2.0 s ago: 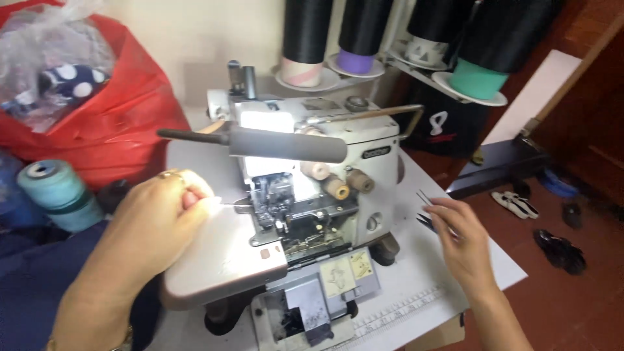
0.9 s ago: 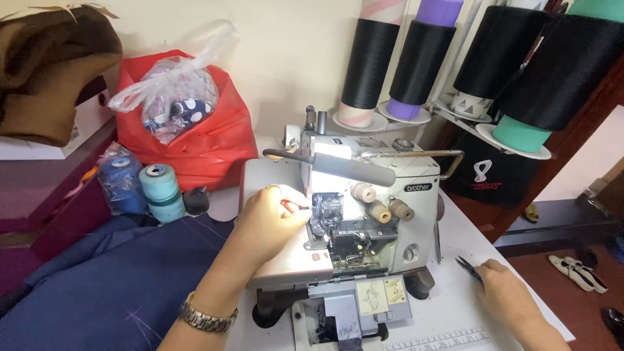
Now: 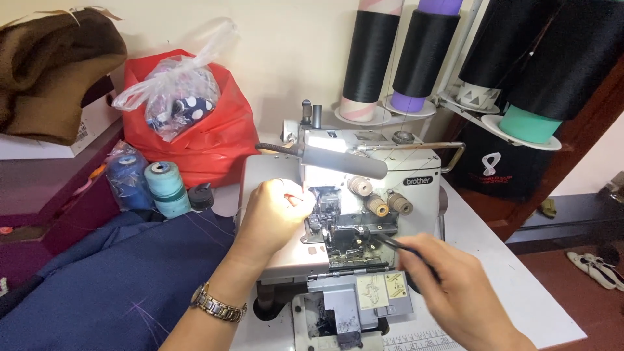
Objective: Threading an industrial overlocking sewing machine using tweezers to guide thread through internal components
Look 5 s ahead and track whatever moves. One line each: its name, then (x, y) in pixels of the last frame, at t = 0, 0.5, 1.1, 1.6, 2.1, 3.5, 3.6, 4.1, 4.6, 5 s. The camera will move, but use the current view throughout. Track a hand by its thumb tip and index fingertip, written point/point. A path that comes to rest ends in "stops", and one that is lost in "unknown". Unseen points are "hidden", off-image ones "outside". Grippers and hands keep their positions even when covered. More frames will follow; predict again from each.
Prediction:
red and blue thread snips: (409, 254) (353, 237) (358, 230) (361, 224) (377, 237) (391, 278) (392, 279) (386, 277) (401, 292) (400, 287)
left hand: (301, 202)/(279, 205) (292, 208)/(285, 212) (293, 215)/(282, 214) (301, 223)/(294, 229) (337, 286)/(331, 283) (325, 275)/(328, 264) (329, 267)/(348, 254) (346, 276)/(340, 275) (337, 267)/(328, 274) (330, 264)/(326, 274)
right hand: (405, 258)/(395, 251) (351, 245)/(346, 223) (347, 238)/(336, 240) (357, 237)/(352, 225) (347, 236)/(334, 250) (353, 289)/(350, 298) (354, 290)/(352, 299) (351, 289)/(349, 294) (385, 288)/(370, 278) (359, 295)/(354, 273)

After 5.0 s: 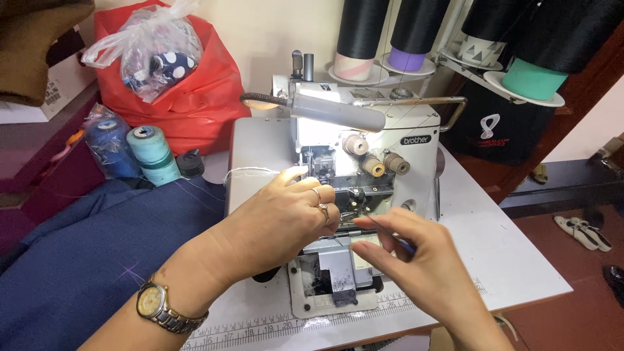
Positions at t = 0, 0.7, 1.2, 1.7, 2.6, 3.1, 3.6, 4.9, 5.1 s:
red and blue thread snips: (395, 238) (388, 247) (403, 256) (359, 244) (481, 249) (476, 247) stops
left hand: (324, 220)/(319, 231) (320, 218)/(316, 229) (317, 215)/(316, 228) (318, 217)/(316, 229) (331, 210)/(326, 212) (346, 243)/(348, 237) (311, 171)/(305, 178) (329, 197)/(328, 163) (326, 193)/(328, 171)
right hand: (353, 248)/(348, 228) (363, 237)/(349, 226) (378, 258)/(373, 244) (347, 248)/(351, 239) (466, 244)/(476, 235) (338, 229)/(318, 190) (327, 187)/(328, 166) (341, 188)/(336, 191) (340, 186)/(334, 191)

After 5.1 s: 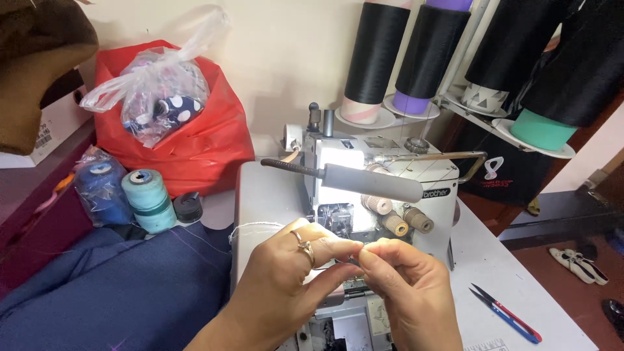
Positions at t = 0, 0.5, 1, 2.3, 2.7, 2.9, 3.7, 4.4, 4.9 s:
metal tweezers: (450, 253) (450, 253) (450, 253) (450, 253) (453, 242) (480, 227) (485, 294) (377, 278) (370, 274)
left hand: (356, 269)/(359, 246) (345, 255)/(334, 260) (343, 268)/(344, 243) (316, 253)/(298, 268) (315, 252)/(301, 266) (316, 250)/(300, 264) (315, 248)/(293, 262) (312, 248)/(299, 266) (312, 248)/(300, 265)
right hand: (365, 254)/(358, 258) (353, 263)/(354, 268) (355, 261)/(354, 268) (472, 239)/(469, 241) (452, 241)/(457, 249) (476, 235)/(473, 242) (493, 304)/(483, 277) (359, 266)/(355, 254) (353, 262)/(352, 250)

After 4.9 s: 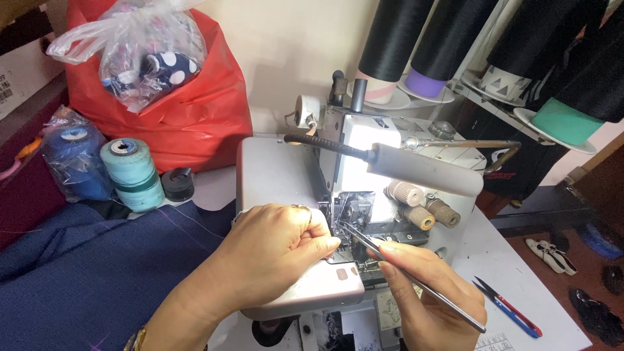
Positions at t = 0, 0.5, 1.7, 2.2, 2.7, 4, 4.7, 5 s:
metal tweezers: (411, 279) (420, 278) (444, 280) (429, 288) (417, 289) (381, 263) stops
left hand: (333, 242)/(316, 260) (332, 242)/(316, 260) (331, 237)/(318, 261) (329, 232)/(320, 261) (329, 229)/(320, 257) (312, 209)/(308, 238) stops
right hand: (383, 262)/(383, 247) (394, 262)/(390, 252) (425, 269)/(422, 254) (412, 283)/(409, 263) (400, 278)/(394, 272) (389, 270)/(378, 255) (380, 257)/(372, 252) (380, 256)/(371, 253)

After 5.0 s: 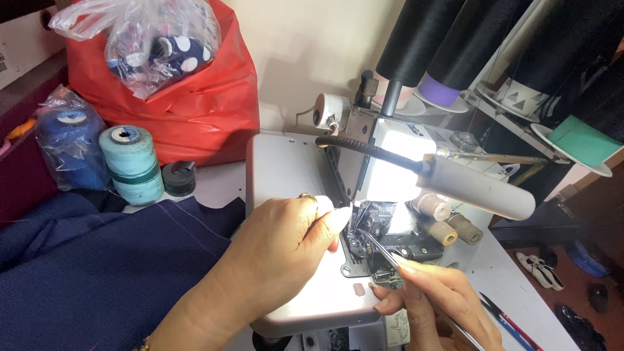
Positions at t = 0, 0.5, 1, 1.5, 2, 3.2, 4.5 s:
metal tweezers: (421, 290) (422, 290) (423, 290) (422, 293) (422, 292) (439, 271) (468, 304)
right hand: (406, 273)/(395, 269) (405, 271)/(395, 268) (404, 270)/(394, 265) (403, 274)/(392, 269) (404, 273)/(393, 268) (401, 259)/(394, 246) (445, 283)/(446, 268)

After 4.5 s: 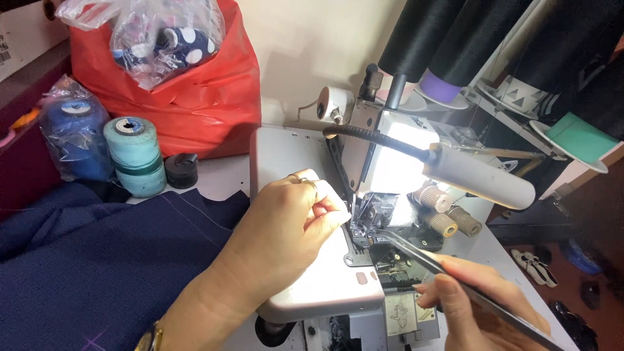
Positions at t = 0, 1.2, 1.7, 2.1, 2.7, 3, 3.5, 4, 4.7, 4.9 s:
metal tweezers: (468, 291) (454, 288) (451, 294) (447, 296) (458, 327) (500, 336) (551, 347) (502, 304) (513, 278) (492, 275)
left hand: (332, 213)/(323, 228) (332, 213)/(323, 227) (335, 214)/(324, 227) (334, 214)/(321, 227) (330, 214)/(316, 229) (324, 214)/(316, 228) (326, 211)/(312, 229) (330, 212)/(314, 229) (328, 212)/(309, 230) (327, 213)/(308, 231)
right hand: (446, 271)/(447, 257) (422, 274)/(424, 263) (420, 279)/(418, 269) (420, 282)/(413, 273) (442, 314)/(431, 302) (469, 322)/(448, 308) (506, 324)/(481, 298) (514, 293)/(480, 285) (524, 277)/(488, 258) (483, 266)/(472, 250)

